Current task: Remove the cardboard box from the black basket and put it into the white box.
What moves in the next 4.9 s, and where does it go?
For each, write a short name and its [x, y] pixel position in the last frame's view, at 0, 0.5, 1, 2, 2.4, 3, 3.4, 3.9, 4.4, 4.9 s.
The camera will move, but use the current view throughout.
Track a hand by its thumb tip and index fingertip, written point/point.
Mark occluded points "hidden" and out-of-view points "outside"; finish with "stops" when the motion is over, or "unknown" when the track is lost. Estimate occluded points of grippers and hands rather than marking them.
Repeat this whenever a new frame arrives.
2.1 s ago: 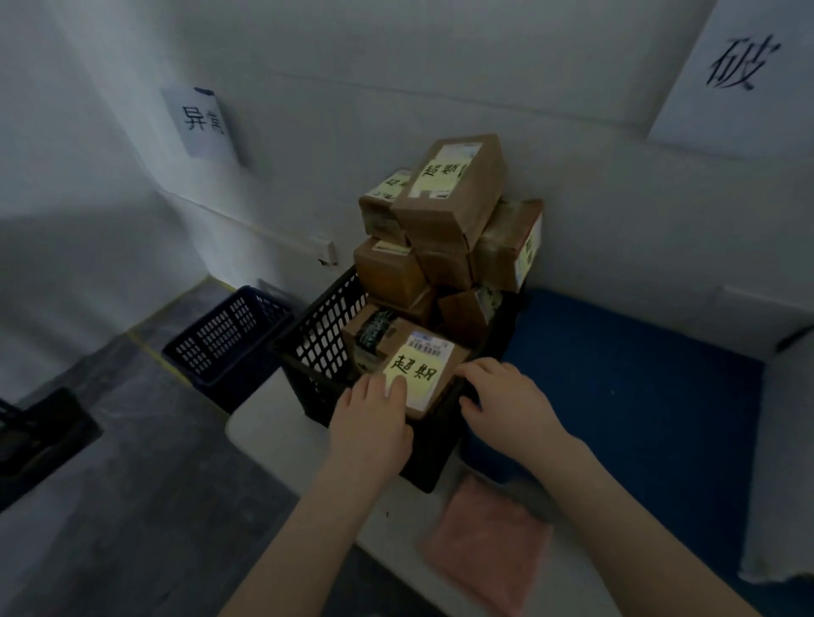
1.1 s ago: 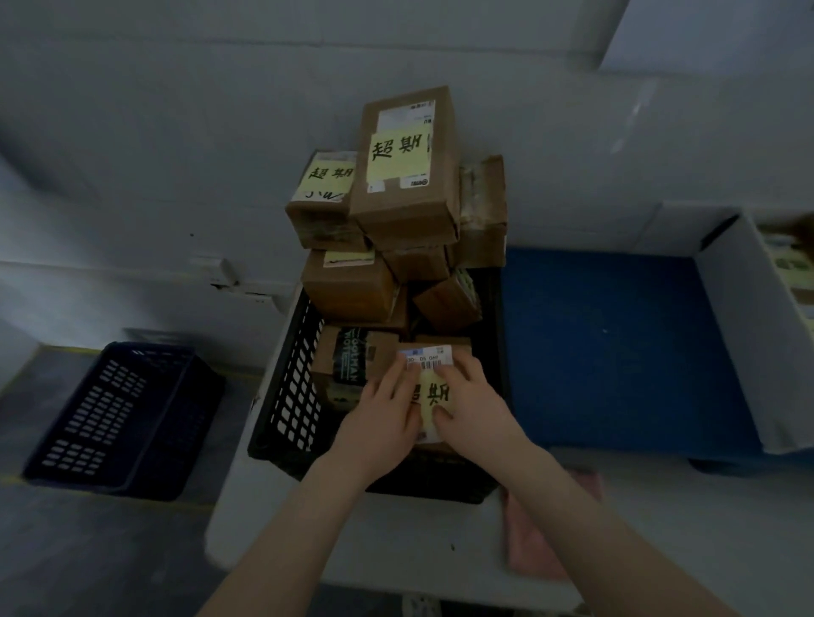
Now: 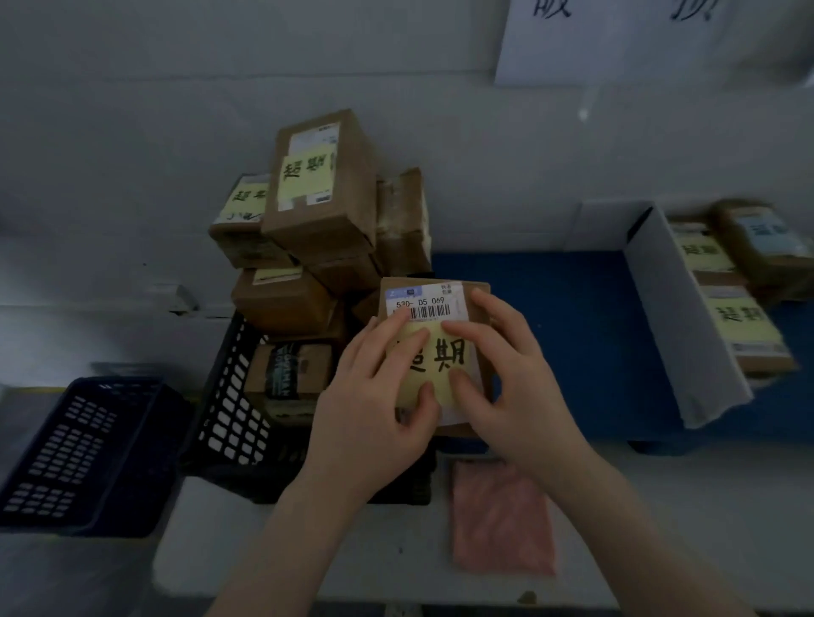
small cardboard box with yellow 超期 note and blue-marked barcode label: [435, 354] [782, 365] outside outside outside [803, 327] [801, 325] [809, 328] stops
left hand: [428, 385]/[419, 331] [787, 402]/[732, 335] outside outside outside outside/[786, 319] outside/[784, 314] outside/[785, 283] [658, 428]/[591, 391] [496, 452]/[430, 410]
right hand: [451, 372]/[444, 322] [796, 385]/[761, 325] outside outside outside [811, 339]/[787, 310] [805, 338]/[782, 310] outside [703, 382]/[660, 350] [534, 399]/[491, 367]

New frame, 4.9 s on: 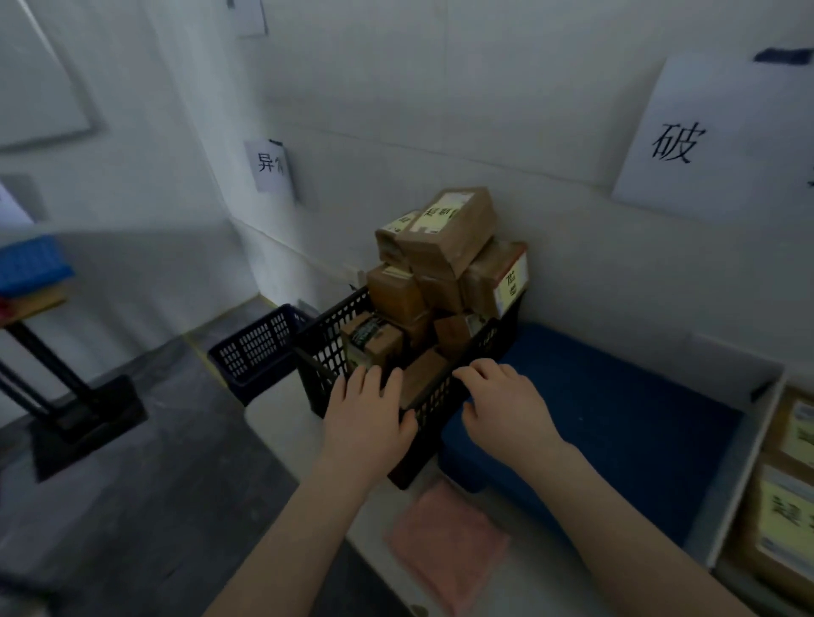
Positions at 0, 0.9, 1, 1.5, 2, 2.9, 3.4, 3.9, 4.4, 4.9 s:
large cardboard box with yellow 超期 note: [446, 228] [446, 228] [459, 231] [470, 239] [473, 238] [618, 326] [688, 384] [747, 435] outside outside
left hand: [414, 403]/[397, 360] [403, 237]/[401, 214] [419, 221]/[421, 201] [433, 221]/[442, 205] [431, 224]/[439, 201] [599, 339]/[602, 292] [708, 425]/[696, 359] outside/[797, 422] outside outside
right hand: [464, 397]/[454, 366] [457, 228]/[460, 211] [449, 216]/[453, 200] [445, 223]/[456, 206] [445, 220]/[455, 200] [630, 338]/[639, 299] [745, 419]/[751, 372] outside outside outside

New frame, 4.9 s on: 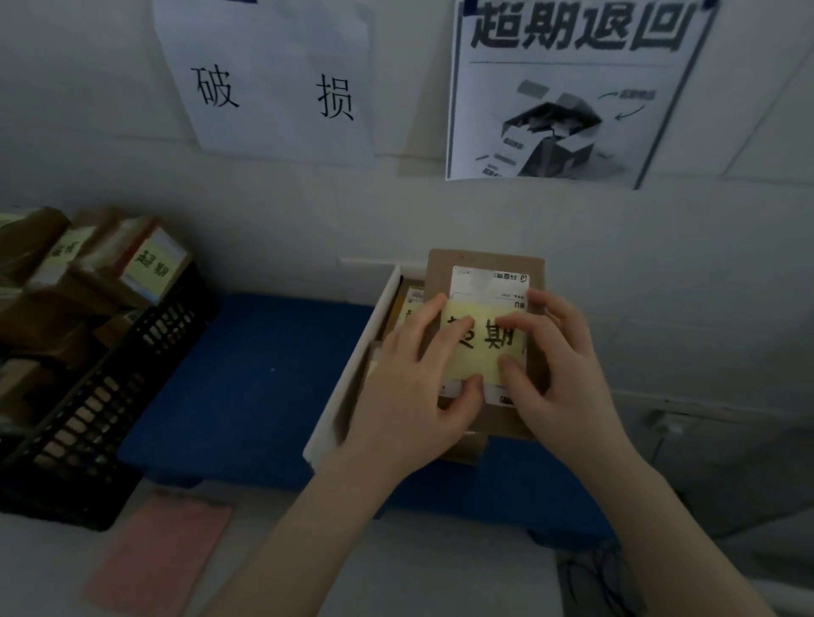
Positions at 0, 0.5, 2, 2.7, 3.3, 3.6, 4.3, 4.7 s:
large cardboard box with yellow 超期 note: [485, 341] [546, 404] hidden hidden hidden hidden hidden hidden
small cardboard box with yellow 超期 note and black scribble: [25, 239] [25, 239] [25, 239] [25, 239] [25, 239] [28, 243] [7, 245] outside
left hand: [481, 378]/[467, 316] [548, 428]/[535, 389] outside outside outside outside outside outside
right hand: [501, 359]/[500, 323] [559, 416]/[557, 390] [56, 520]/[46, 473] outside outside outside outside outside

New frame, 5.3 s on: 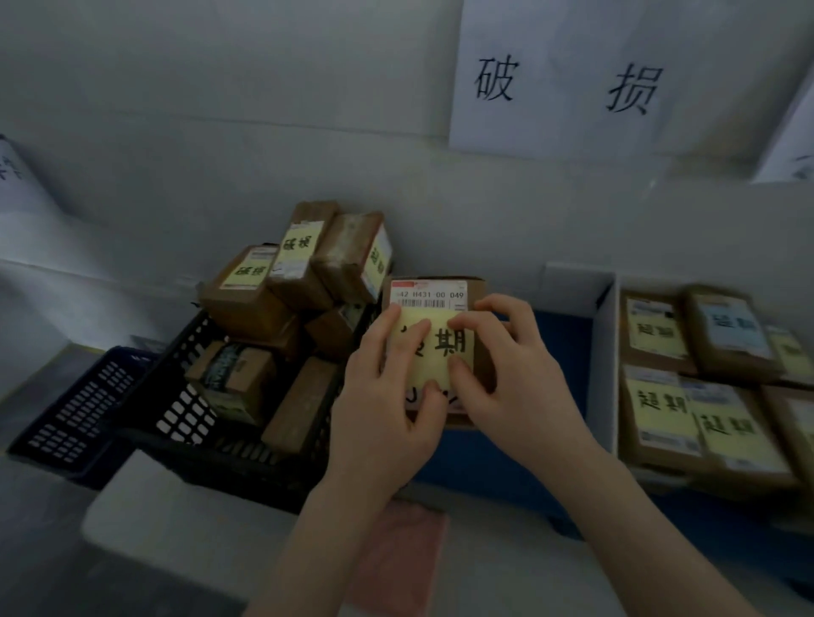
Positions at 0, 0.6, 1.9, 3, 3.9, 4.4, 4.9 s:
small cardboard box with yellow 超期 note and black scribble: [436, 347] [556, 348] [671, 305] [659, 300] stops
left hand: [433, 376]/[423, 316] [588, 394]/[568, 323] [697, 314]/[676, 286] [571, 349]/[535, 297] [366, 410]/[352, 354] [365, 298]/[357, 261] [370, 260]/[375, 236]
right hand: [449, 359]/[451, 322] [601, 365]/[601, 324] [701, 304]/[696, 283] [597, 324]/[580, 288] [392, 395]/[388, 357] [401, 329]/[398, 301] [372, 270]/[376, 249]

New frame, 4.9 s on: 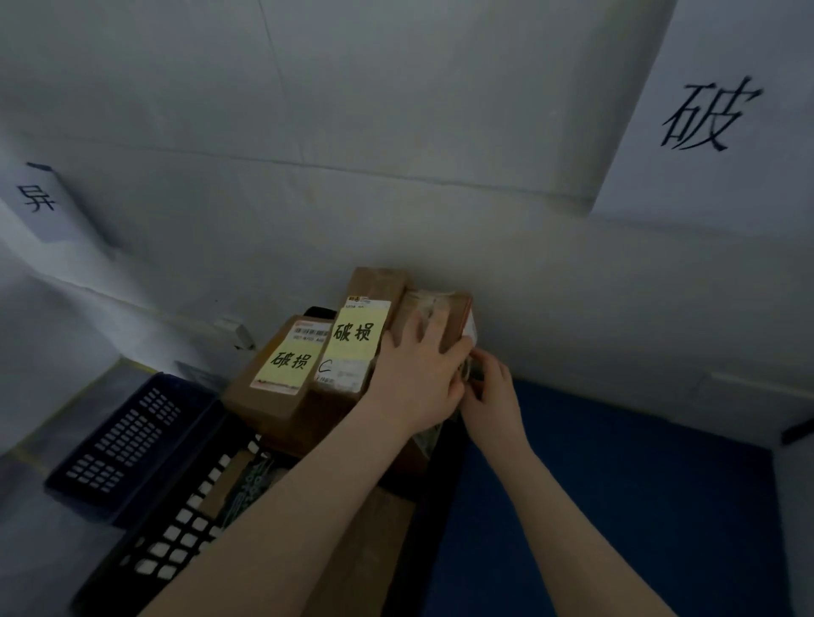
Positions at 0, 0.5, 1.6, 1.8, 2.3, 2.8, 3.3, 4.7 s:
cardboard box with red tape edge and yellow 超期 note: [435, 333] [456, 342] [468, 472] [528, 524] outside hidden hidden outside
left hand: [461, 372]/[467, 332] [467, 363]/[466, 323] [452, 493]/[457, 427] [516, 561]/[516, 472] outside unknown
right hand: [458, 377]/[465, 345] [478, 379]/[478, 347] [497, 484]/[486, 443] [557, 537]/[547, 491] outside outside unknown

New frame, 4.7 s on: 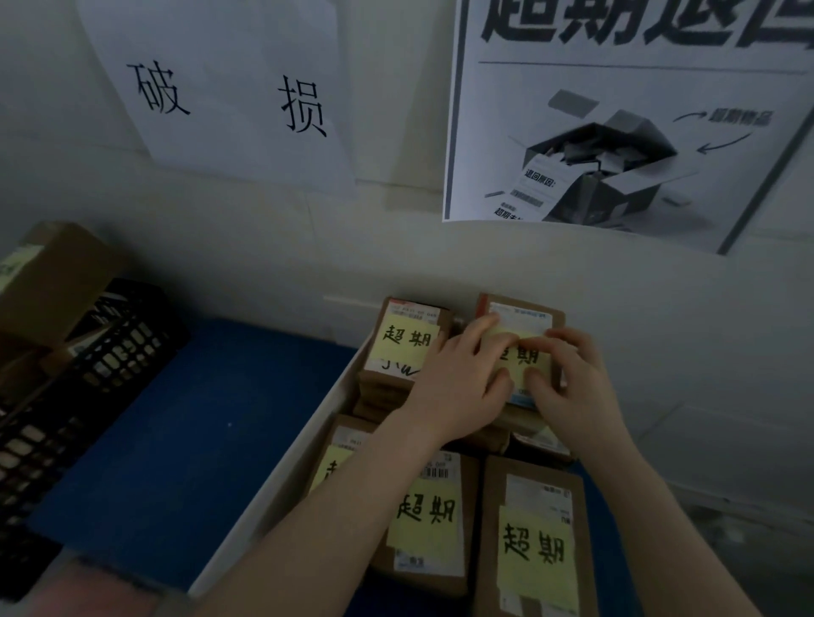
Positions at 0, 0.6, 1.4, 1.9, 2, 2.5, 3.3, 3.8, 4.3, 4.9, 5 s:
cardboard box with red tape edge and yellow 超期 note: [519, 354] [488, 354] [482, 356] stops
narrow cardboard box with yellow 破损 note: [48, 280] [48, 280] [48, 280] [48, 280] [48, 280] [48, 280] [51, 274] [76, 280] [33, 269] [178, 353] [205, 366]
left hand: [504, 367]/[512, 336] [476, 366]/[482, 338] [127, 503]/[122, 449] outside outside outside outside outside/[22, 263] outside [79, 377]/[115, 338] [114, 387]/[149, 352]
right hand: [527, 367]/[519, 344] [498, 368]/[494, 345] [185, 462]/[178, 409] outside outside outside outside/[1, 252] [8, 285]/[27, 262] outside [115, 374]/[124, 341] [153, 385]/[157, 352]

